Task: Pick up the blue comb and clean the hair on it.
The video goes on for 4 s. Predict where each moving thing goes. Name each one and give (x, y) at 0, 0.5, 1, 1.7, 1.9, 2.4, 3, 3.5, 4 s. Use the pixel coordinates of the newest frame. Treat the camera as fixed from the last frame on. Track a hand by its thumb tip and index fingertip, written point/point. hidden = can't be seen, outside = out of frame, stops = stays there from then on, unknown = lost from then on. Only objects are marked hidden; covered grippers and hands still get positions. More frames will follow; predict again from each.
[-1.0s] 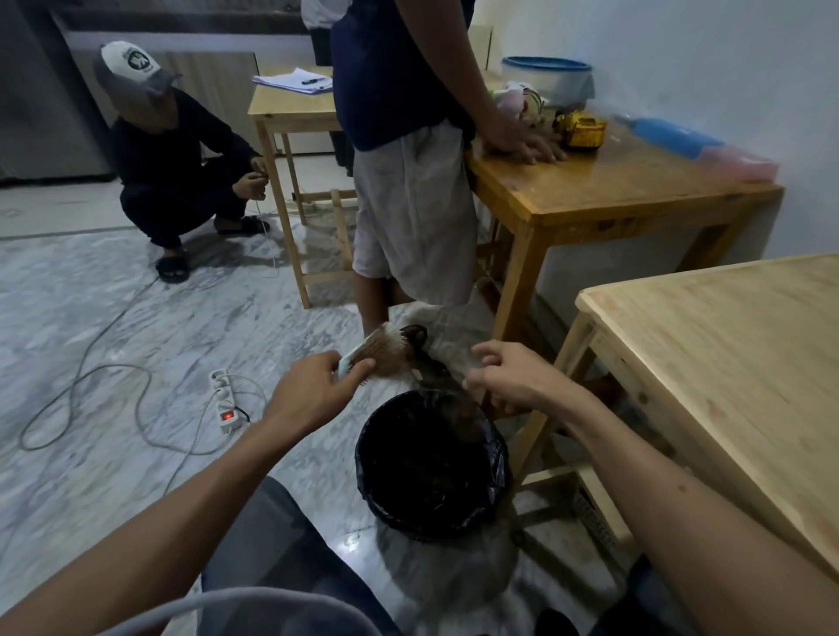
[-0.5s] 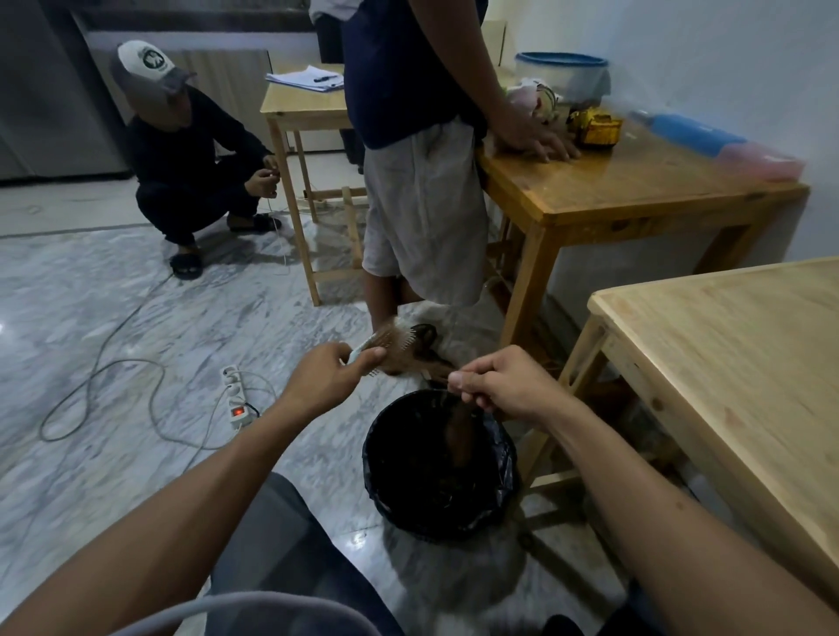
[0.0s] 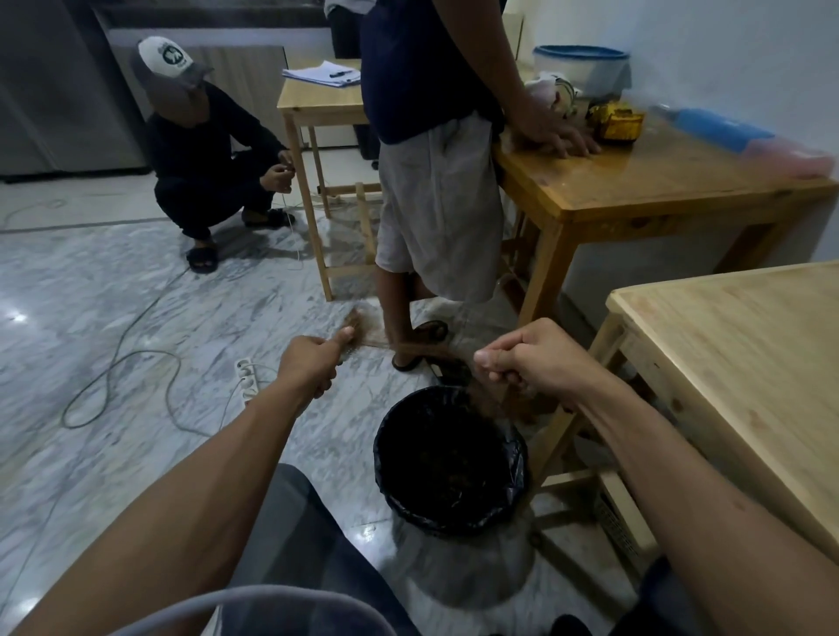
light blue comb: (343, 336) (391, 336) (434, 327) (438, 328) (346, 336) (425, 323) (378, 327) (415, 321) (413, 323)
clump of brown hair: (393, 341) (414, 334) (456, 331) (459, 338) (429, 344) (444, 327) (398, 326) (458, 332) (470, 339)
left hand: (349, 325)/(340, 367) (404, 333)/(377, 365) (441, 332)/(408, 364) (443, 332)/(418, 366) (353, 330)/(347, 364) (427, 329)/(403, 364) (383, 331)/(363, 367) (412, 331)/(396, 361) (407, 333)/(389, 356)
right hand: (475, 355)/(479, 371) (490, 388)/(481, 366) (505, 355)/(504, 349) (467, 360)/(464, 370) (498, 354)/(494, 363) (460, 355)/(480, 330) (475, 372)/(473, 364) (473, 340)/(467, 352) (476, 361)/(489, 331)

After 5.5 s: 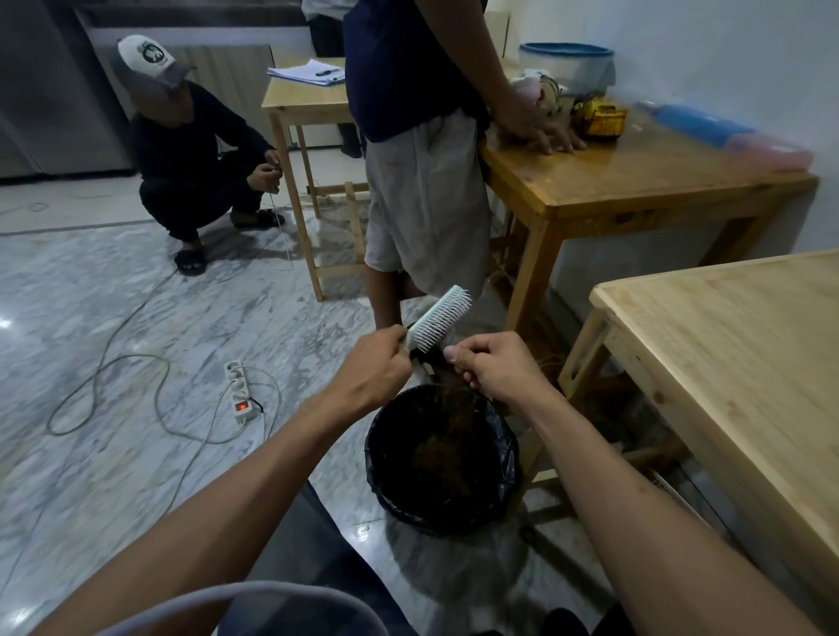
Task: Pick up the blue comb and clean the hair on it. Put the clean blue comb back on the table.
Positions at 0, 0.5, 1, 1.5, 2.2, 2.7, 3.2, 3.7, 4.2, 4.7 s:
light blue comb: (434, 323) (426, 319) (437, 337) (439, 354) (466, 310) (636, 271) outside outside outside outside
clump of brown hair: (458, 400) (440, 473) (440, 473) (440, 473) (440, 473) hidden hidden hidden hidden hidden
left hand: (401, 346)/(411, 350) (395, 342)/(405, 337) (429, 354)/(413, 357) (442, 377)/(438, 325) (458, 338)/(438, 313) (611, 310)/(596, 295) (834, 385)/(816, 358) outside outside outside
right hand: (446, 348)/(446, 360) (463, 367)/(455, 355) (446, 329)/(450, 344) (473, 326)/(472, 324) (487, 282)/(483, 286) (656, 251)/(669, 235) outside outside outside outside

